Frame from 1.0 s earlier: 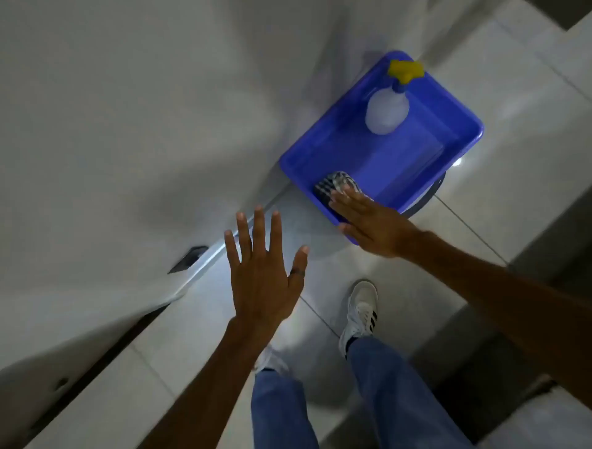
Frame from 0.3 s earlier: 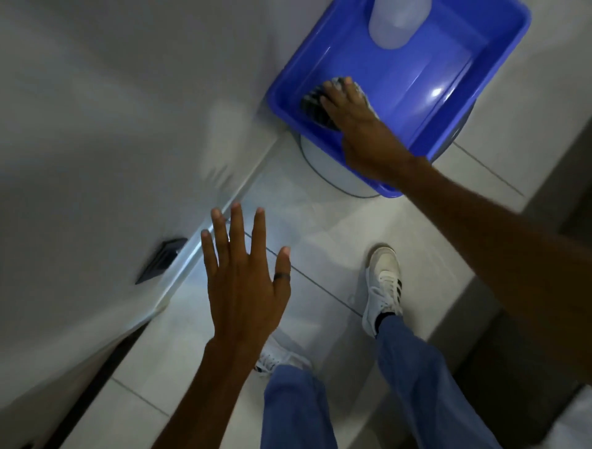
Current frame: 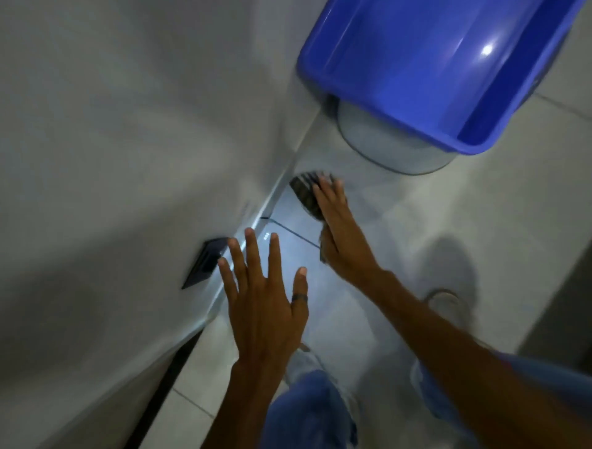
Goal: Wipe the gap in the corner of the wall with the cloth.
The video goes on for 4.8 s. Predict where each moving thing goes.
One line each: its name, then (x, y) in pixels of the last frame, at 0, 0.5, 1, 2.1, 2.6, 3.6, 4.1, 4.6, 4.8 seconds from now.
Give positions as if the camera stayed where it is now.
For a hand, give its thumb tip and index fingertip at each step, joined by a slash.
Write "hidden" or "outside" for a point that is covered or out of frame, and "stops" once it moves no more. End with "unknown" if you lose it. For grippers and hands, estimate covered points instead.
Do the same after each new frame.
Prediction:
black and white checkered cloth: (312, 196) (309, 140) (281, 192) (311, 128) (236, 272) (242, 256) (284, 172) (275, 275) (349, 277)
left hand: (306, 270)/(272, 233) (293, 189)/(285, 145) (264, 202)/(266, 166) (267, 203)/(268, 169) (237, 242)/(237, 211) (251, 232)/(245, 198) (255, 232)/(247, 197) (265, 240)/(247, 208) (296, 278)/(269, 243)
right hand: (330, 227)/(318, 188) (311, 147)/(323, 126) (263, 201)/(281, 181) (305, 139)/(317, 127) (215, 291)/(244, 263) (225, 274)/(249, 246) (276, 184)/(291, 166) (276, 276)/(270, 257) (356, 289)/(352, 268)

